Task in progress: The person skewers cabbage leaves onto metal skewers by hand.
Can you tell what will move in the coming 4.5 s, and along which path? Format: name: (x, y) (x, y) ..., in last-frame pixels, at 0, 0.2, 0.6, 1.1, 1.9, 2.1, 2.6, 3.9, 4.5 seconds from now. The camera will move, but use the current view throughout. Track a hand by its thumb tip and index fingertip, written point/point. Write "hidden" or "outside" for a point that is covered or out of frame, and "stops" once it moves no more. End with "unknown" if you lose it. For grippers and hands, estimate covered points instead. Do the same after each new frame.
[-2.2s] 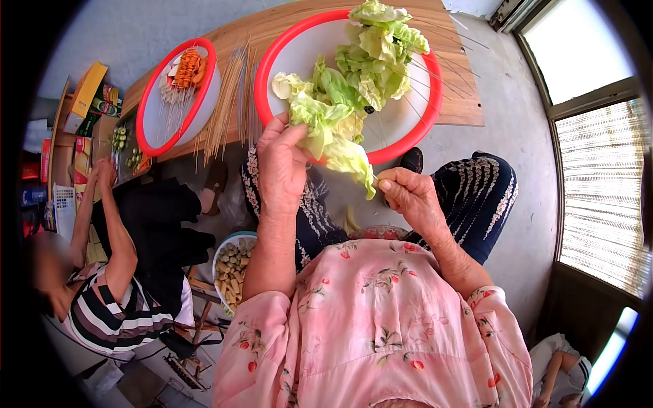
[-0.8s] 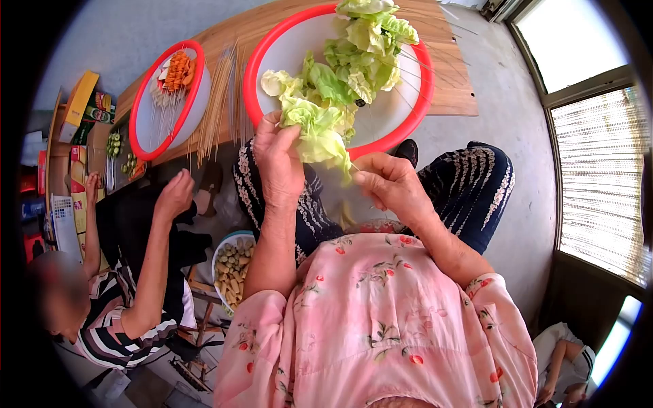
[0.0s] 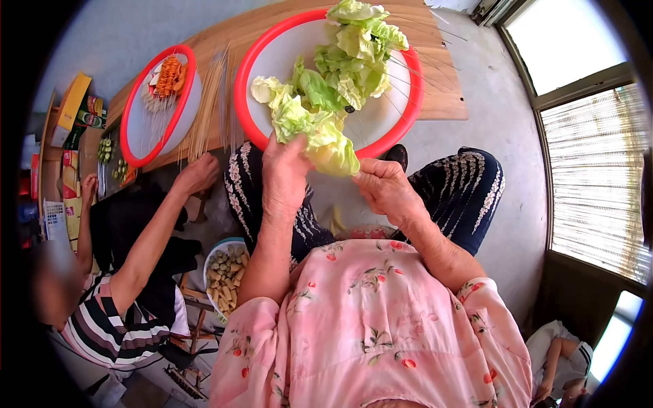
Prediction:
metal skewer loaded with cabbage leaves: (314, 138) (312, 138) (300, 131) (331, 76) (328, 84) stops
thin metal skewer: hidden hidden hidden hidden hidden hidden hidden (261, 86) (392, 89)
left hand: (300, 133)/(300, 111) (297, 136)/(294, 114) (278, 134)/(275, 119) (265, 126)/(267, 119) (219, 142)/(223, 134) (200, 151)/(203, 146) (231, 164)/(235, 167) (251, 163)/(255, 167) (278, 122)/(282, 111)
right hand: (351, 172)/(339, 167) (348, 173)/(334, 168) (349, 173)/(349, 168) (372, 115)/(368, 112) (363, 111)/(362, 107) (361, 107)/(361, 105) (361, 100)/(361, 87) (330, 110)/(333, 71) (356, 58)/(362, 44)

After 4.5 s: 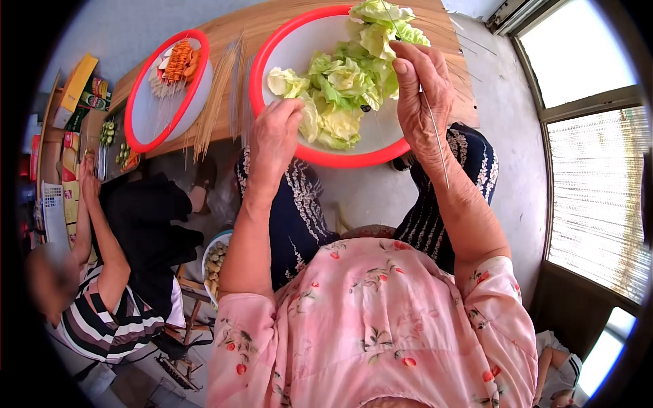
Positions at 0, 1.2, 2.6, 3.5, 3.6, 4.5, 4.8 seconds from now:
thin metal skewer: (422, 94) (391, 51) (384, 35) (371, 34) (369, 34) (359, 34) (358, 39)
pale yellow-green cabbage leaf: (286, 83) (298, 65) (275, 45) (272, 39) (275, 40) (284, 35) (289, 34)
left hand: (298, 115)/(303, 104) (270, 64)/(286, 60) (264, 29)/(266, 24) (262, 28)/(265, 26) (262, 30)/(266, 28) (278, 26)/(277, 21) (281, 23)/(277, 19)
right hand: (391, 60)/(397, 45) (358, 23)/(350, 30) (381, 15)/(360, 30) (368, 16)/(353, 35) (369, 17)/(354, 35) (378, 23)/(360, 37) (368, 26)/(349, 41)

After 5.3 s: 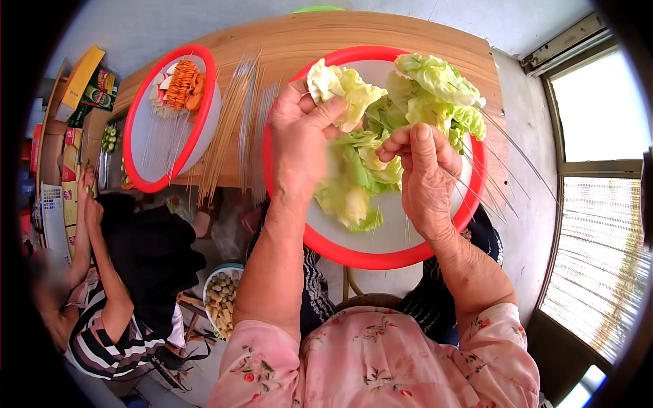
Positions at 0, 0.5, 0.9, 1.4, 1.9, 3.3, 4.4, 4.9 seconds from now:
thin metal skewer: (418, 153) (434, 133) (438, 134) (418, 126) (407, 136) (403, 147) (401, 142) (399, 143)
pale yellow-green cabbage leaf: (345, 94) (388, 97) (393, 100) (388, 104) (375, 118) stops
whitish cabbage leaf: hidden (325, 158) (327, 157) (306, 99) (295, 85) (312, 87) (324, 90) (324, 90)
left hand: (338, 94)/(330, 77) (331, 100)/(329, 101) (316, 147)/(312, 137) (286, 88)/(289, 79) (287, 85)/(285, 70) (314, 93)/(300, 79) (323, 98)/(301, 84) (323, 98)/(300, 83)
right hand: (422, 124)/(393, 141) (451, 113)/(418, 120) (455, 113)/(421, 120) (457, 118)/(425, 128) (446, 126)/(417, 141) (428, 141)/(397, 154) (421, 134)/(396, 145) (418, 130)/(390, 147)

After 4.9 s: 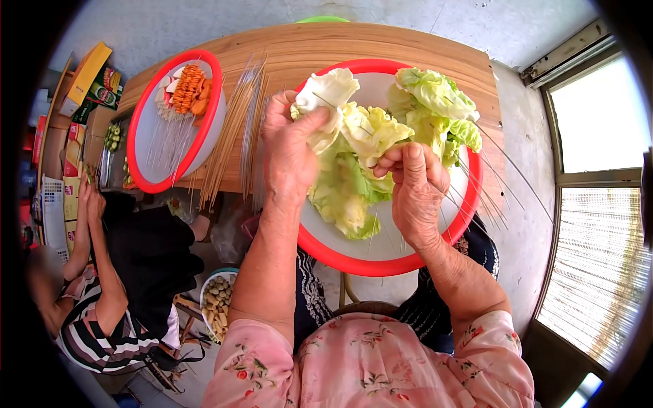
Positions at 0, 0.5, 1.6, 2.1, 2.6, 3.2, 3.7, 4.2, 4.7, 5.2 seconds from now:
thin metal skewer: (396, 153) (387, 154) (358, 164) (359, 168) (357, 171) (364, 168) (402, 157) (414, 157) (413, 158) (415, 167)
pale yellow-green cabbage leaf: (373, 132) (365, 130) (336, 140) (342, 146) (341, 147) (345, 145) (380, 141) (391, 140) stops
whitish cabbage leaf: (326, 101) (323, 100) (304, 96) (313, 99) (313, 100) (311, 102) (341, 107) (360, 115) stops
left hand: (325, 109)/(304, 93) (321, 106)/(302, 92) (288, 90)/(289, 81) (302, 94)/(298, 84) (302, 95)/(300, 86) (303, 95)/(302, 86) (333, 105)/(333, 94) (325, 102)/(319, 96) (310, 99)/(308, 94) (268, 104)/(267, 100)
right hand: (415, 141)/(388, 157) (385, 152)/(382, 162) (357, 172)/(353, 176) (356, 178)/(352, 177) (356, 180)/(353, 182) (363, 179)/(361, 176) (406, 173)/(405, 169) (418, 175)/(414, 165) (418, 169)/(412, 166) (410, 182)/(414, 167)

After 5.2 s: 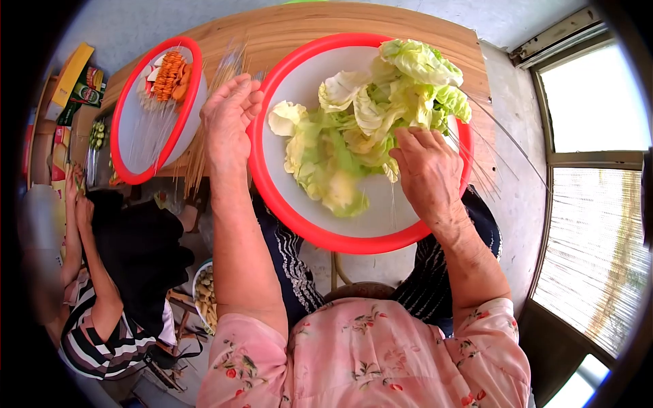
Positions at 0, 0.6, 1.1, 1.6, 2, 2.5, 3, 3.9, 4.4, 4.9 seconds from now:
thin metal skewer: hidden hidden hidden hidden hidden (235, 118) (311, 105) (393, 155) (422, 170) (405, 158)
large light green cabbage leaf: (288, 119) (288, 119) (288, 119) (288, 119) (288, 119) (288, 119) (288, 119) (308, 135) (300, 138) (323, 111)
left hand: (247, 80)/(247, 77) (239, 150)/(233, 151) (240, 150)/(237, 152) (244, 149)/(238, 149) (251, 144)/(242, 149) (238, 140)/(232, 143) (288, 145)/(290, 149) (295, 126)/(300, 118) (287, 117)/(291, 104) (300, 97)/(312, 86)
right hand: (397, 153)/(401, 137) (361, 171)/(361, 153) (356, 170)/(354, 154) (351, 171)/(349, 157) (350, 172)/(348, 158) (349, 171)/(344, 159) (364, 132)/(359, 88) (389, 116)/(395, 106) (397, 112)/(400, 105) (373, 108)/(382, 88)

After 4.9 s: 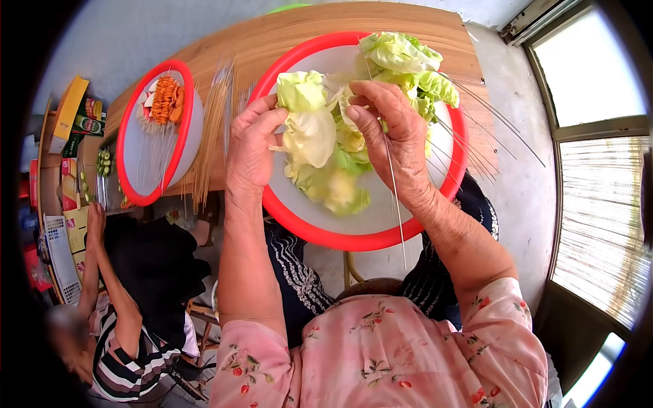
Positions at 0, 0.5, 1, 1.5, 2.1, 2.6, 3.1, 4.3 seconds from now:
thin metal skewer: (389, 153) (412, 140) (372, 151) (413, 119) (400, 109) (366, 166) (390, 157) (374, 117)
large light green cabbage leaf: (306, 117) (320, 108) (315, 105) (334, 109) (347, 129) (314, 111) (289, 104) (235, 96)
left hand: (282, 108)/(293, 94) (302, 108)/(306, 81) (303, 115)/(304, 82) (317, 117)/(324, 93) (328, 113)/(343, 113) (307, 98)/(313, 87) (284, 95)/(276, 79) (229, 92)/(218, 82)
right hand: (350, 109)/(355, 87) (351, 98)/(355, 92) (344, 119)/(353, 115) (359, 76)/(364, 67) (366, 83)/(365, 82) (340, 150)/(331, 145) (345, 122)/(350, 114) (334, 89)/(328, 116)

